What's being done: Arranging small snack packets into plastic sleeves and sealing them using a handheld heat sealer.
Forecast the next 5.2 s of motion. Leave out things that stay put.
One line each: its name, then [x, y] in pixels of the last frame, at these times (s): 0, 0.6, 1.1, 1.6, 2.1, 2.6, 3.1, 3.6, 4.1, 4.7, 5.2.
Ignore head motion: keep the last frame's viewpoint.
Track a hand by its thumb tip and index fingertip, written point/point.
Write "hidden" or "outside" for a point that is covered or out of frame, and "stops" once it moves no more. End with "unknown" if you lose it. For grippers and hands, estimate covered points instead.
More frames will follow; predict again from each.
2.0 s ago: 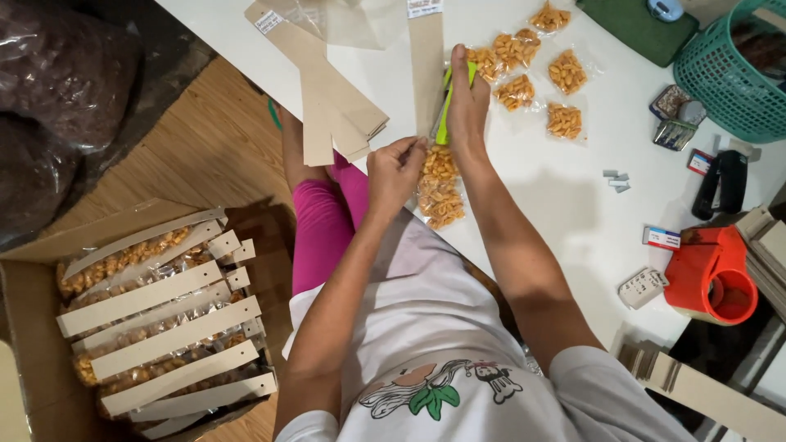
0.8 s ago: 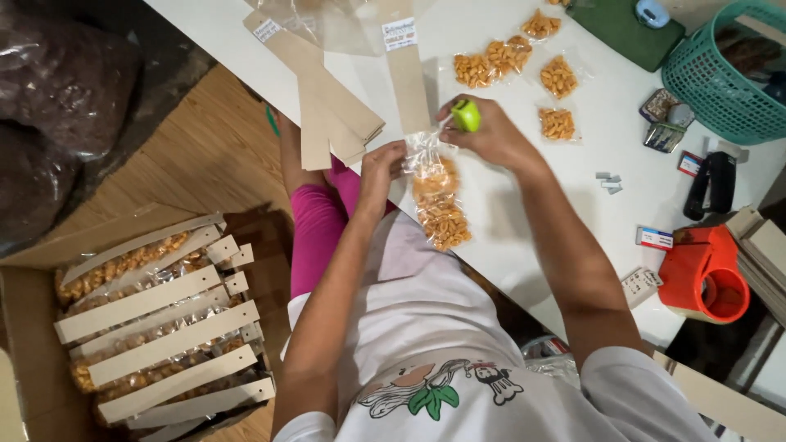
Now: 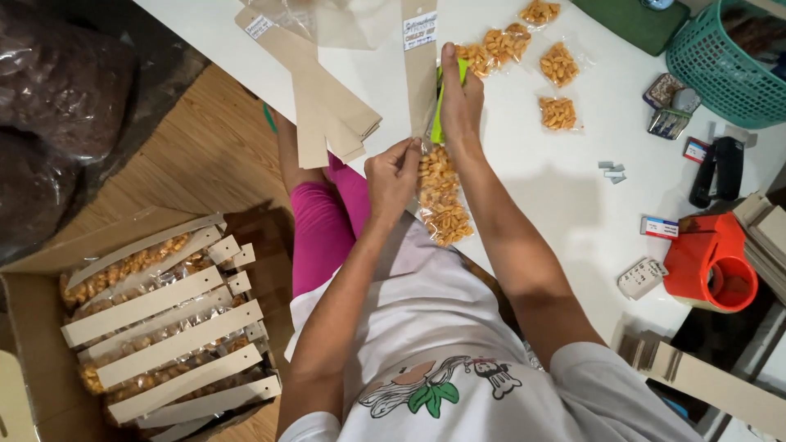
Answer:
lime green stapler: [445, 98] [595, 94] [534, 126] [473, 153] [466, 93] [513, 65] [560, 63] [465, 114] [466, 86] [464, 43] [465, 117]
labelled cardboard strip: [424, 110] [402, 138] [411, 139] [414, 126] [447, 118] [432, 147] [421, 149] [429, 144] [453, 139] [425, 157] [434, 157]
small orange snack packet: [437, 166] [427, 175] [431, 175] [438, 188] [451, 187] [450, 193] [443, 191] [450, 198] [458, 197] [453, 204] [458, 211]
small orange snack packet: [558, 113] [553, 114] [480, 127] [426, 154] [448, 158] [437, 161] [428, 160] [443, 176] [455, 176] [440, 180] [446, 187]
small orange snack packet: [559, 64] [559, 64] [559, 64] [559, 64] [559, 64] [559, 64] [526, 69] [433, 151] [453, 150] [425, 153] [437, 163]
small orange snack packet: [474, 60] [474, 60] [474, 60] [474, 60] [474, 60] [474, 60] [474, 60] [474, 60] [469, 60] [464, 60] [425, 137]
left hand: [415, 143]/[421, 162] [398, 151]/[404, 151] [405, 147]/[406, 143] [410, 130]/[417, 134] [436, 127]/[435, 152] [422, 138]/[420, 156] [407, 134]/[408, 131] [417, 127]/[420, 128] [437, 121]/[447, 126] [403, 128]/[408, 134] [397, 114]/[403, 118]
right hand: [449, 47]/[441, 84] [574, 107]/[594, 107] [502, 124]/[504, 115] [444, 155]/[447, 152] [478, 35]/[453, 60] [486, 57]/[490, 64] [526, 67]/[530, 62] [438, 120]/[438, 115] [483, 28]/[455, 49] [455, 46]/[464, 24] [429, 124]/[436, 118]

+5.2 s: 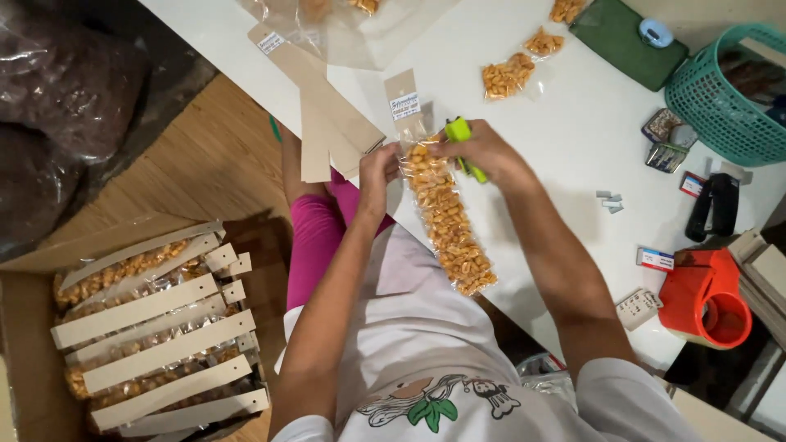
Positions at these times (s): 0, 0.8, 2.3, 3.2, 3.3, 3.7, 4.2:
lime green stapler: [464, 145] [464, 101] [561, 125] [460, 114] [460, 115] [479, 104] [453, 102]
labelled cardboard strip: [432, 182] [450, 181] [433, 196] [441, 197] [440, 196] [444, 196] [450, 203]
small orange snack packet: [453, 236] [461, 237] [461, 251] [467, 255] [467, 254] [467, 253] [465, 259]
small orange snack packet: [443, 211] [455, 214] [449, 229] [458, 233] stops
small orange snack packet: [435, 188] [453, 190] [438, 204] [450, 210] [449, 209] [451, 210] [452, 217]
small orange snack packet: [425, 161] [447, 165] [425, 174] [440, 188] [439, 187] [442, 189] [446, 195]
small orange snack packet: [499, 80] [499, 80] [499, 80] [434, 161] [432, 159] [435, 163] [442, 171]
left hand: [398, 138]/[404, 141] [435, 140]/[441, 141] [399, 147]/[399, 144] [403, 146]/[415, 134] [410, 140]/[418, 138] [415, 140]/[419, 138] [427, 147]/[439, 147]
right hand: [429, 150]/[436, 144] [471, 53]/[462, 79] [554, 137]/[560, 118] [430, 132]/[436, 115] [429, 129]/[436, 108] [480, 63]/[466, 87] [450, 56]/[450, 93]

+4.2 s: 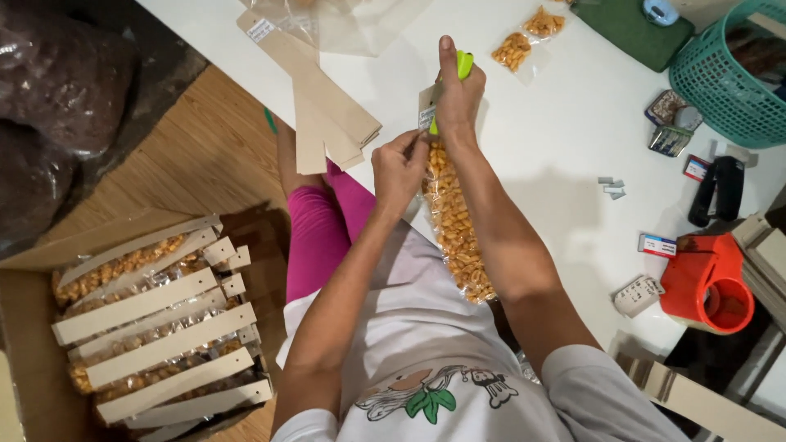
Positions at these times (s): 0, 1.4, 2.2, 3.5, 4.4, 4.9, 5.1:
lime green stapler: [450, 88] [506, 184] [498, 86] [450, 140] [455, 136] [448, 112] [444, 108]
labelled cardboard strip: [448, 193] [153, 263] stops
labelled cardboard strip: hidden [308, 89] [294, 85] [316, 64] [375, 53] [442, 49] [415, 48]
small orange snack packet: [511, 50] [511, 50] [511, 50] [420, 135] [421, 167] [430, 168] [428, 160]
small orange snack packet: [543, 23] [543, 23] [465, 80] [450, 89] [450, 89] [446, 95] [445, 97]
left hand: [423, 136]/[436, 136] [355, 110]/[326, 116] [323, 116]/[320, 125] [342, 126]/[340, 122] [399, 143]/[398, 138] [419, 150]/[423, 151] [418, 151]/[420, 151]
right hand: [446, 40]/[446, 79] [479, 184]/[484, 182] [491, 98]/[479, 70] [433, 142]/[434, 138] [414, 133]/[423, 122] [457, 48]/[448, 85] [444, 55]/[429, 82]

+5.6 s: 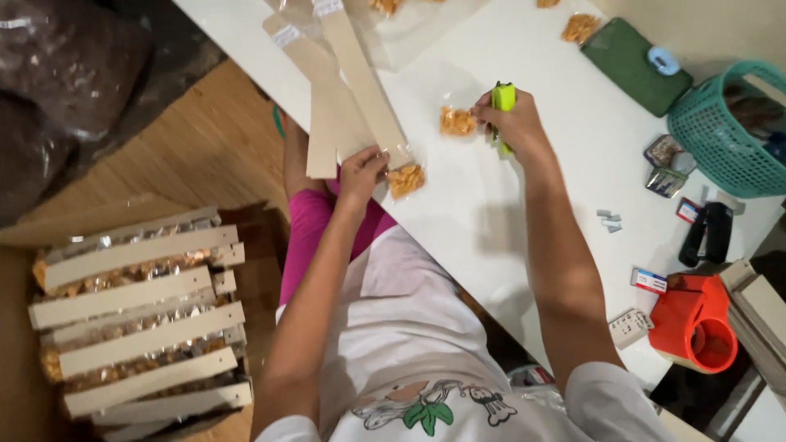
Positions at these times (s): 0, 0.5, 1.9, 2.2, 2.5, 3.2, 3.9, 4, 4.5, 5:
lime green stapler: [504, 110] [467, 136] [546, 19] outside [500, 46] [499, 43] [497, 40] outside [506, 71] [549, 132]
labelled cardboard strip: [362, 81] [391, 77] [366, 66] [380, 63] [380, 67] [384, 75] [381, 67] [380, 68] [380, 79] [393, 77]
small orange snack packet: [405, 180] hidden [424, 176] [429, 166] [426, 159] hidden hidden hidden [428, 185] [430, 199]
small orange snack packet: [458, 120] [428, 165] [419, 162] [426, 155] [426, 151] [420, 140] [422, 150] [423, 152] [426, 168] [429, 179]
small orange snack packet: [581, 27] [581, 27] [581, 27] [558, 23] [535, 20] [534, 166] stops
small orange snack packet: hidden hidden hidden hidden hidden hidden outside outside [583, 68] [583, 68]
small orange snack packet: hidden hidden hidden hidden hidden hidden hidden hidden [488, 24] [496, 49]
left hand: [387, 154]/[389, 151] [414, 147]/[416, 146] [397, 148]/[388, 177] [406, 140]/[407, 160] [407, 138]/[407, 155] [401, 124]/[391, 143] [404, 141]/[397, 155] [403, 141]/[410, 141] [401, 150]/[404, 160] [406, 159]/[410, 156]
right hand: [473, 113]/[478, 107] [436, 138]/[440, 133] [536, 33]/outside outside [502, 47]/[497, 25] [415, 3]/outside [494, 56]/[483, 33] [523, 0]/outside [511, 85]/[496, 44] [530, 133]/[552, 128]

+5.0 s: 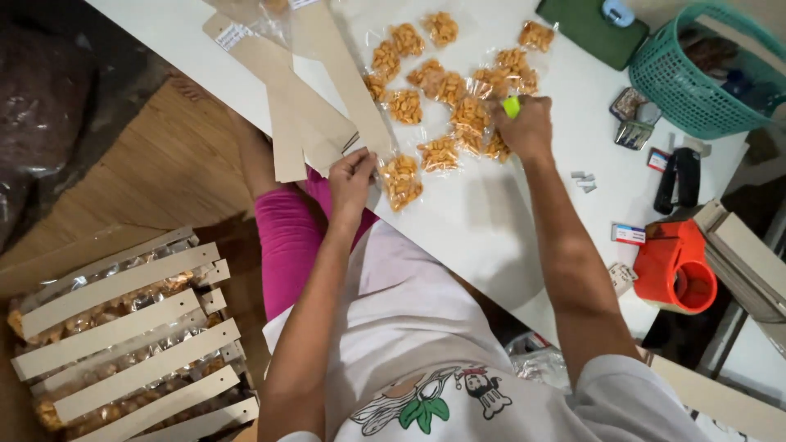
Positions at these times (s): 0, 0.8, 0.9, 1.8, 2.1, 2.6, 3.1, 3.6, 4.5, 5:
lime green stapler: [511, 108] [486, 136] [462, 148] [442, 120] [437, 114] [537, 153] [452, 134] [464, 118] [494, 125] [502, 132]
labelled cardboard strip: [346, 74] [366, 91] [366, 87] [417, 81] [409, 84] [356, 129] [397, 103] [414, 96] [385, 134] [382, 123]
small orange snack packet: [403, 192] [410, 200] [411, 203] [421, 203] [430, 206] [419, 219] [426, 223] [427, 221] [433, 233] [436, 232]
small orange snack packet: [399, 172] [404, 183] hidden hidden hidden [413, 206] [423, 208] [427, 206] [427, 218] [428, 218]
small orange snack packet: [497, 146] [497, 146] [497, 146] [497, 146] [497, 146] [497, 146] [415, 178] [429, 177] [414, 187] [416, 188]
small orange snack packet: [438, 153] [436, 159] [418, 176] [425, 180] [427, 183] [402, 190] [413, 191] [428, 193] [421, 205] [423, 205]
left hand: [373, 155]/[376, 151] [382, 162]/[382, 154] [384, 161]/[385, 154] [410, 158]/[406, 186] [412, 160]/[410, 186] [375, 170]/[383, 172] [393, 165]/[398, 152] [412, 157]/[420, 167] [388, 162]/[391, 162] [388, 163]/[389, 158]
right hand: [492, 111]/[514, 104] [450, 144]/[457, 134] [425, 156]/[435, 145] [450, 75]/[464, 90] [433, 77]/[417, 85] [519, 165]/[528, 168] [429, 149]/[429, 136] [475, 76]/[450, 100] [471, 135]/[477, 131] [475, 152]/[481, 139]

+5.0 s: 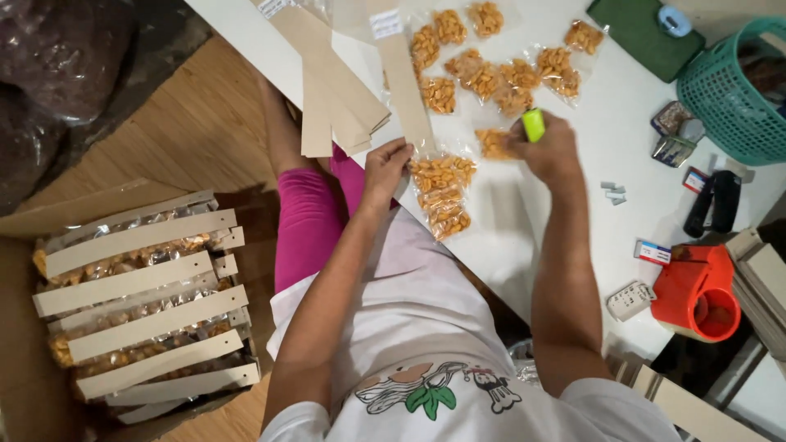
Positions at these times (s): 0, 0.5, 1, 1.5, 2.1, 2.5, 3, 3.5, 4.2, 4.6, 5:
lime green stapler: [533, 126] [470, 143] [477, 108] [496, 106] [469, 115] [468, 106] [477, 95] [548, 63] [475, 118] [482, 103] [470, 100]
labelled cardboard strip: [410, 104] [413, 96] [451, 98] [401, 113] [416, 112] [414, 110] [454, 112] [418, 137] [424, 134] [428, 130] [448, 129]
small orange snack packet: [451, 222] [449, 224] [450, 223] [453, 231] [447, 235] [447, 234] [452, 235] [457, 245] stops
small orange snack packet: [445, 207] [445, 210] [450, 208] [446, 216] [443, 220] [442, 219] [451, 220] [449, 229] [453, 233] stops
small orange snack packet: [436, 176] [437, 180] [439, 185] [441, 191] hidden hidden hidden [444, 197] [447, 203] [448, 204] [455, 205]
small orange snack packet: [441, 194] [443, 198] [451, 194] [443, 204] [439, 206] [438, 205] [442, 210] [445, 215] [449, 219] stops
small orange snack packet: [496, 144] [437, 164] [454, 170] [434, 173] [436, 185] [434, 185] [435, 184] [436, 183] [441, 187] [443, 189] [451, 190]
left hand: [411, 146]/[413, 141] [419, 139]/[422, 139] [439, 145]/[444, 157] [404, 153]/[410, 151] [405, 142]/[413, 132] [414, 136]/[419, 136] [441, 139]/[444, 150] [413, 141]/[411, 160] [414, 136]/[418, 133] [419, 139]/[427, 141] [438, 140]/[441, 156]
right hand: [502, 144]/[510, 132] [438, 153]/[448, 143] [493, 57]/[472, 88] [463, 115]/[478, 116] [443, 130]/[444, 119] [436, 112]/[443, 103] [487, 49]/[491, 60] [522, 64]/[560, 59] [447, 129]/[451, 111] [456, 98]/[461, 92] [484, 46]/[462, 73]

